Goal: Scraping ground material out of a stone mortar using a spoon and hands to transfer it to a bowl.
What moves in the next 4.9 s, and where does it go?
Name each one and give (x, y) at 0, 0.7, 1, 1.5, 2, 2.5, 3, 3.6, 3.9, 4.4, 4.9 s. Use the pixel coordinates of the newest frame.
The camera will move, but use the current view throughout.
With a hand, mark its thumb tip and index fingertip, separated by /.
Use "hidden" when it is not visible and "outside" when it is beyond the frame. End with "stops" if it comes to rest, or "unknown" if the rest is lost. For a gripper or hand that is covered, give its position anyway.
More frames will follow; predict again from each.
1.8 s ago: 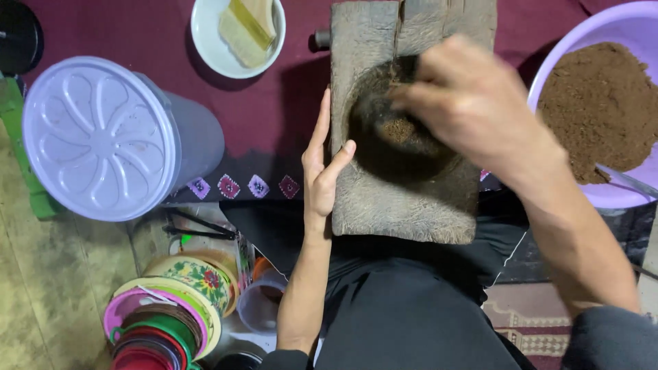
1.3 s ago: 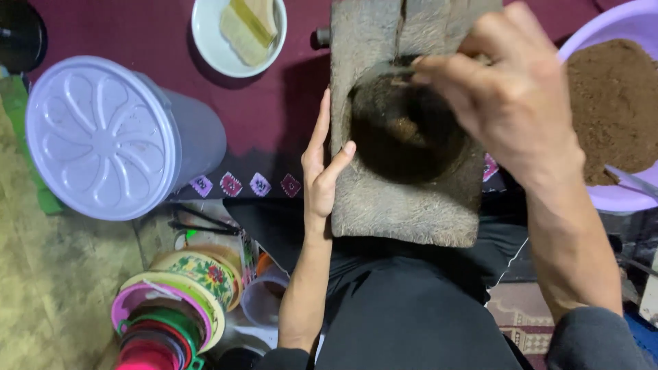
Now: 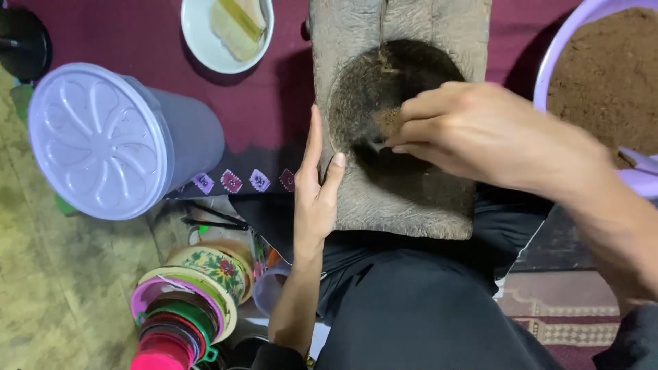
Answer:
small metal spoon: (382, 146) (395, 151) (413, 142) (403, 156) (385, 145) (372, 117) (351, 90) (376, 103) (389, 72) (398, 83) (394, 98)
left hand: (343, 158)/(318, 113) (333, 156)/(317, 114) (334, 157)/(317, 114) (333, 172)/(314, 142) (376, 171)/(377, 141) (365, 145)/(372, 115) (345, 116)/(362, 101) (361, 101)/(381, 90) (371, 81)/(399, 68) (387, 82)/(420, 64) (385, 97)/(406, 79)
right hand: (420, 149)/(402, 140) (402, 139)/(402, 147) (405, 154)/(430, 158) (392, 160)/(406, 158) (392, 143)/(407, 129) (427, 133)/(434, 105) (469, 103)/(439, 106) (499, 103)/(451, 125) (502, 108)/(453, 131) (489, 105)/(451, 132) (483, 103)/(446, 130)

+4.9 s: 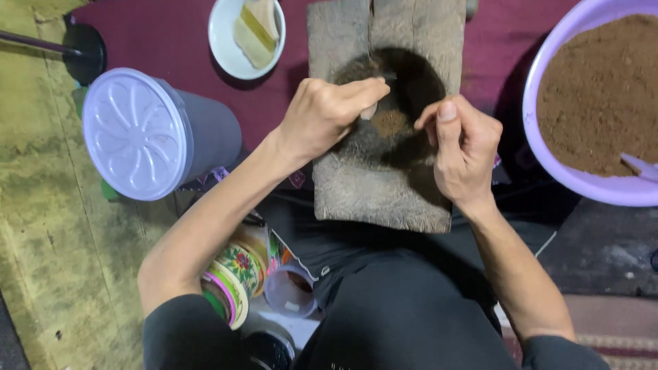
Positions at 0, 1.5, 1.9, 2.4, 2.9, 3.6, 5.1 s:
small metal spoon: (374, 101) (383, 91) (399, 99) (404, 77) (391, 98) (393, 84) (381, 93)
left hand: (367, 99)/(383, 84) (366, 93)/(391, 88) (379, 94)/(404, 96) (407, 77)/(413, 74) (382, 107)/(396, 97) (370, 101)/(387, 99) (373, 88)/(377, 82)
right hand: (443, 103)/(418, 128) (435, 96)/(454, 54) (434, 96)/(445, 56) (436, 99)/(448, 60) (405, 91)/(412, 76) (431, 109)/(469, 54) (416, 140)/(441, 83)

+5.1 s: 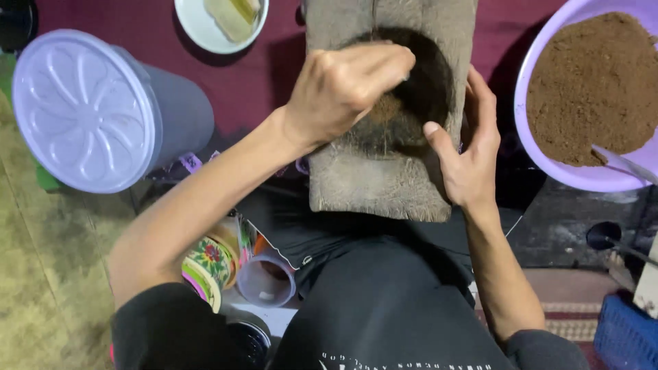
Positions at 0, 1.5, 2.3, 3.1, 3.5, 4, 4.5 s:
small metal spoon: (405, 74) (389, 55) (391, 73) (374, 81) (376, 89) (362, 95) hidden
left hand: (396, 68)/(402, 61) (382, 59)/(404, 37) (364, 71)/(389, 63) (374, 75)/(384, 64) (366, 80)/(354, 97) (355, 94)/(335, 113) (338, 66)/(316, 91)
right hand: (430, 130)/(464, 69) (434, 132)/(469, 70) (436, 132)/(472, 69) (438, 136)/(472, 78) (445, 139)/(479, 76) (441, 133)/(482, 78) (453, 139)/(485, 79)

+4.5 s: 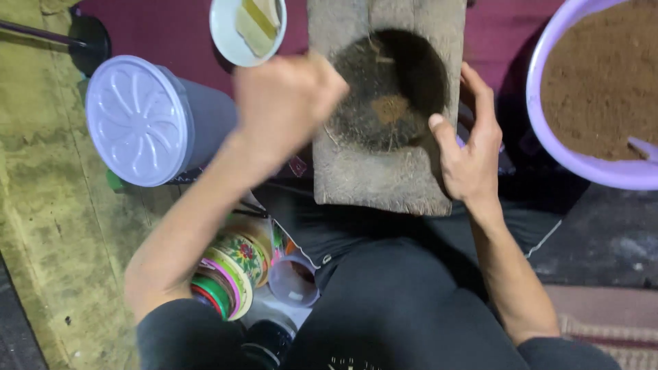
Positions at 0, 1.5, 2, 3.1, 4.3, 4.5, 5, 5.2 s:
small metal spoon: hidden (360, 85) (361, 113) (434, 89) (407, 95) (408, 106) (426, 88) (421, 101)
left hand: (327, 64)/(309, 86) (341, 102)/(322, 111) (369, 113)/(341, 112) (345, 134)/(309, 92) (351, 102)/(316, 51) (351, 102)/(317, 52) (347, 104)/(314, 52) (346, 110)/(311, 55)
right hand: (435, 124)/(459, 66) (448, 120)/(491, 64) (381, 119)/(374, 109) (447, 75)/(443, 66) (425, 92)/(414, 83) (420, 100)/(410, 93) (437, 88)/(432, 73) (423, 97)/(438, 86)

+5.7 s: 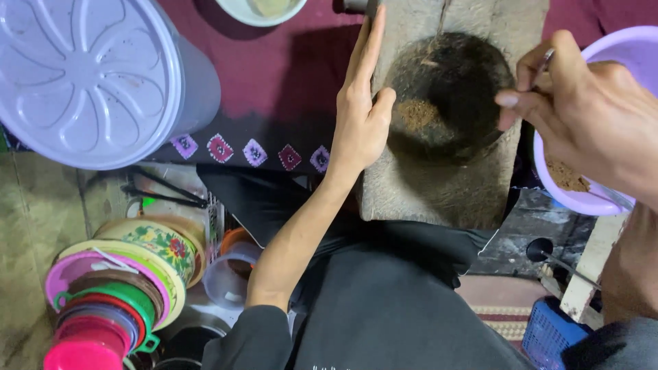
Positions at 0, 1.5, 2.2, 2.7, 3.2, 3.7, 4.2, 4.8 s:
small metal spoon: (528, 82) (505, 105) (506, 112) (476, 119) (459, 119) (461, 118) (488, 115) (502, 123)
left hand: (380, 97)/(381, 17) (385, 95)/(388, 7) (386, 96)/(388, 9) (387, 96)/(386, 12) (382, 100)/(381, 13) (381, 98)/(379, 14) (394, 80)/(380, 11) (402, 48)/outside
right hand: (512, 95)/(534, 76) (495, 110)/(511, 88) (496, 116)/(519, 103) (463, 121)/(484, 111) (452, 121)/(470, 114) (443, 131)/(466, 119) (450, 134)/(498, 78) (487, 137)/(514, 122)

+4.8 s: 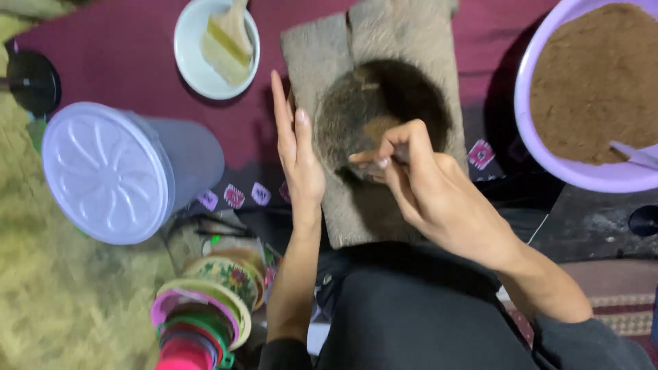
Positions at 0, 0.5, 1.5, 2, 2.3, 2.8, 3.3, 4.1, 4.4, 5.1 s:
small metal spoon: (389, 157) (356, 134) (347, 118) (364, 101) (359, 112) (348, 112) (377, 101) (370, 93) (399, 91) (387, 98)
right hand: (384, 170)/(394, 156) (362, 127)/(371, 115) (362, 112)/(366, 100) (348, 101)/(374, 100) (358, 121)/(362, 118) (371, 122)/(361, 113) (402, 102)/(407, 116) (381, 104)/(383, 94) (394, 76)/(410, 79) (400, 114)/(393, 100)

